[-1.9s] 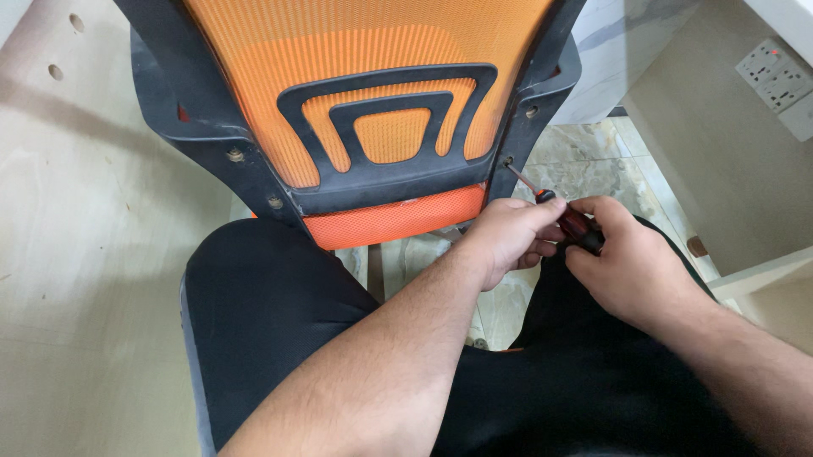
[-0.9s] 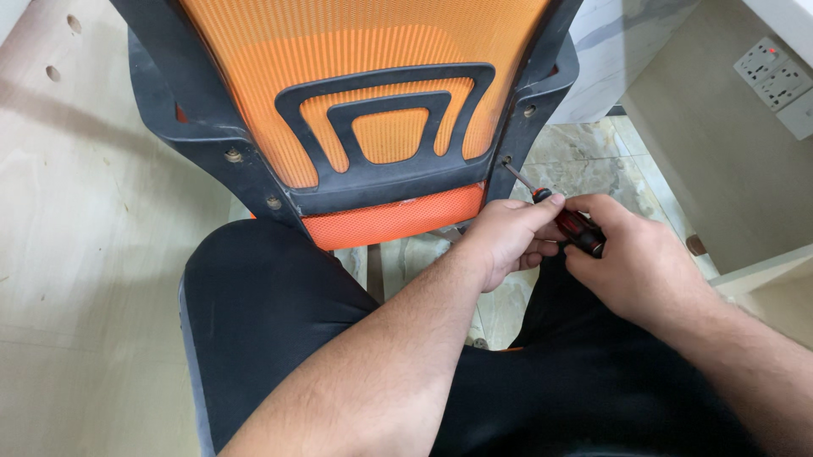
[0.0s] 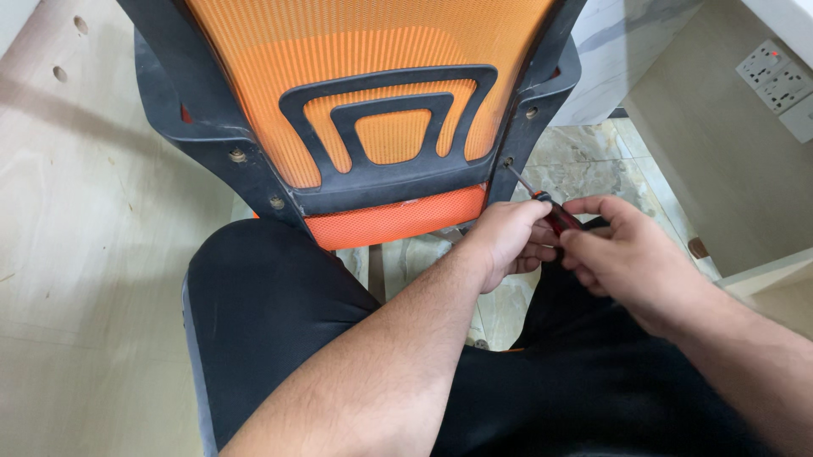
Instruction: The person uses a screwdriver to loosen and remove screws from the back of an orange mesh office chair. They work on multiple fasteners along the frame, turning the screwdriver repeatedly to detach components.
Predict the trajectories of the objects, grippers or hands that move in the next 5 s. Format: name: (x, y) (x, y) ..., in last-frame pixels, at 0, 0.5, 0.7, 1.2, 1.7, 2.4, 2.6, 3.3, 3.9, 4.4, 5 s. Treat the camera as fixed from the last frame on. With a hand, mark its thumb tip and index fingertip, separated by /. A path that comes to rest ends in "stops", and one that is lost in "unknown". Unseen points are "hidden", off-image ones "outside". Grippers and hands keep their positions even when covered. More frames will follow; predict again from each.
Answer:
right hand: (575, 244)/(570, 222) (565, 243)/(553, 238) (570, 258)/(576, 207) (570, 256)/(579, 216) (568, 257)/(578, 221) (558, 237)/(556, 218) (564, 247)/(564, 222) (549, 248)/(561, 223) (553, 248)/(568, 223) (564, 252)/(578, 215) (576, 213)/(552, 229)

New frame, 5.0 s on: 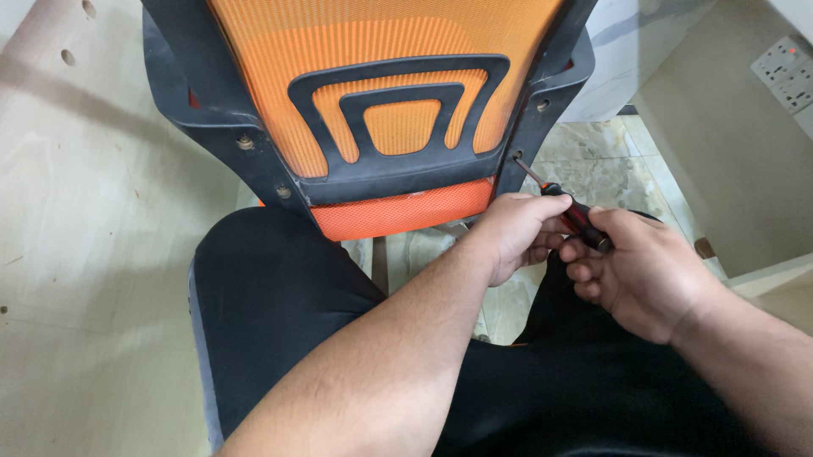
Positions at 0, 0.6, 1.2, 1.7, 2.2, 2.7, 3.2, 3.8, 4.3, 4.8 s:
right hand: (587, 209)/(560, 224) (583, 221)/(571, 216) (579, 242)/(580, 193) (581, 233)/(581, 189) (579, 233)/(581, 193) (578, 245)/(585, 205) (579, 241)/(578, 196) (579, 247)/(585, 209) (574, 240)/(581, 204) (585, 231)/(569, 227)

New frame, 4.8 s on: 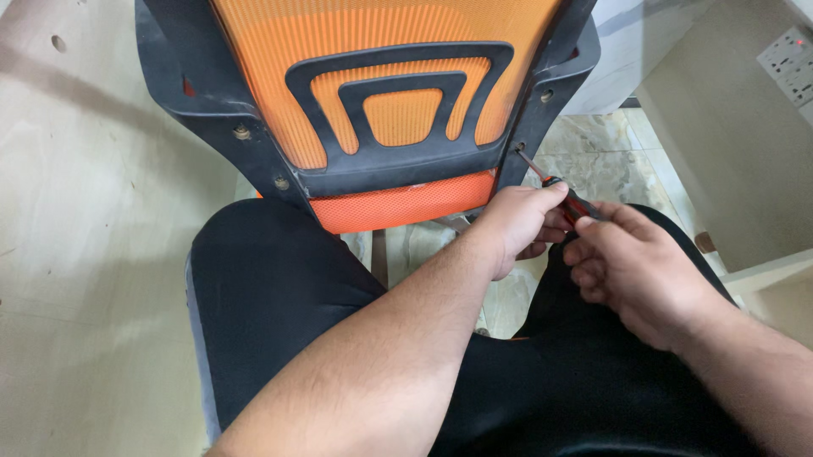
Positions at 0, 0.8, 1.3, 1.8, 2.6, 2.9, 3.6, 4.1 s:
right hand: (588, 225)/(571, 221) (573, 247)/(581, 206) (569, 230)/(570, 226) (594, 203)/(577, 213) (581, 202)/(547, 221) (575, 239)/(584, 203) (580, 217)/(567, 214) (576, 233)/(569, 220)

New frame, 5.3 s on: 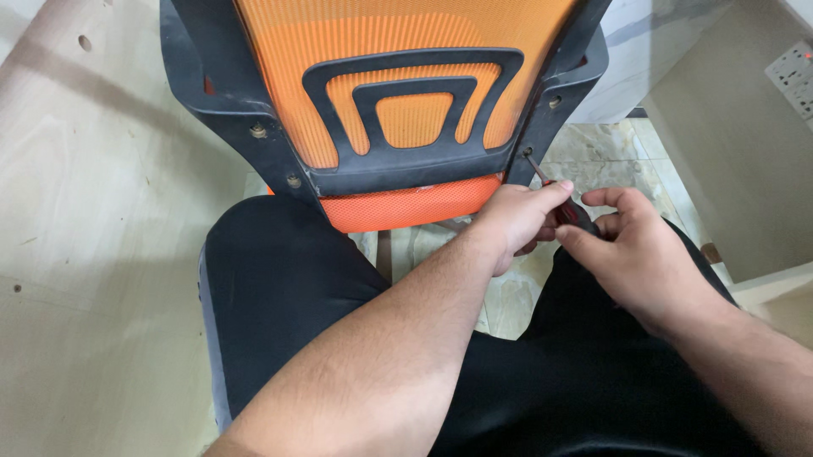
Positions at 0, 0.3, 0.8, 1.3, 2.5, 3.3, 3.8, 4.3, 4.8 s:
red and black screwdriver: (563, 204) (567, 205) (568, 206) (566, 206) (562, 210) (567, 200) (587, 198) (595, 164) (607, 163)
left hand: (572, 183)/(573, 212) (565, 189)/(575, 218) (566, 190)/(575, 220) (564, 191)/(570, 215) (569, 192)/(572, 218) (569, 186)/(576, 211) (602, 183)/(597, 211) (561, 170)/(540, 189) (548, 193)/(534, 198)
right hand: (569, 236)/(588, 210) (583, 236)/(601, 210) (575, 238)/(605, 187) (579, 236)/(585, 216) (589, 223)/(569, 220) (594, 204)/(569, 218) (611, 204)/(591, 216) (624, 181)/(605, 193) (638, 172)/(624, 190)

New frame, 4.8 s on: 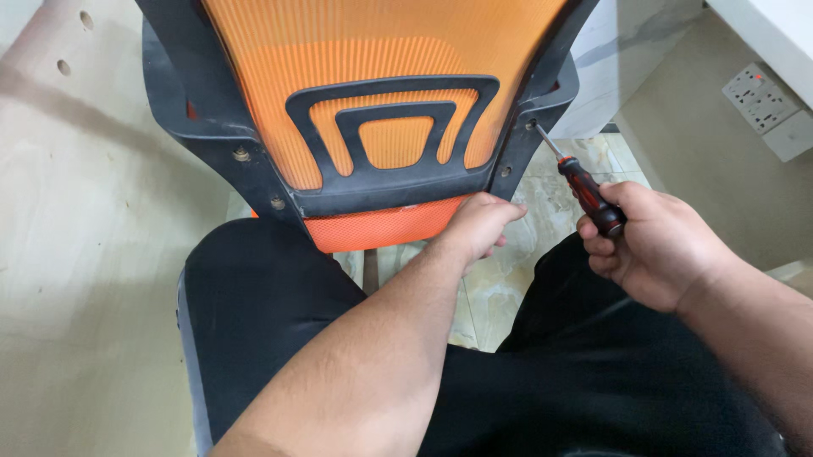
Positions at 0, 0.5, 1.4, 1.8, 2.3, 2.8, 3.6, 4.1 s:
red and black screwdriver: (578, 179) (598, 202) (591, 205) (585, 202) (589, 205) (583, 201) (591, 202) (593, 200)
orange mesh office chair: (379, 123) (399, 124) (385, 125) stops
left hand: (525, 208)/(513, 213) (538, 202)/(525, 224) (583, 169)/(584, 202) (576, 179)/(581, 197) (588, 188)/(584, 206) (585, 194)/(582, 217) (606, 195)/(600, 215) (601, 187)/(599, 208)
right hand: (607, 187)/(595, 205) (619, 213)/(597, 219) (596, 231)/(603, 224) (618, 216)/(606, 220) (597, 230)/(601, 237) (592, 230)/(605, 212) (626, 226)/(603, 238) (624, 219)/(610, 220)

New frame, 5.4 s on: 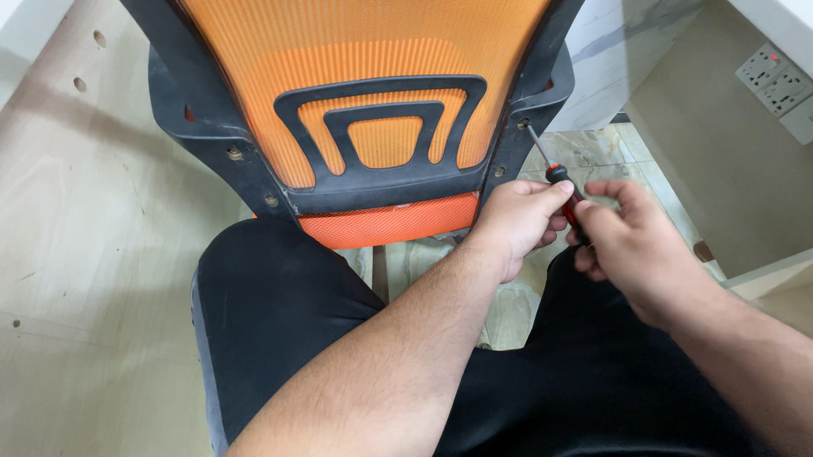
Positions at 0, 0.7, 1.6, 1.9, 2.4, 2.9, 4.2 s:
right hand: (578, 202)/(579, 190) (581, 213)/(570, 214) (576, 238)/(595, 192) (580, 228)/(595, 201) (573, 235)/(600, 193) (568, 235)/(588, 190) (560, 235)/(574, 199)

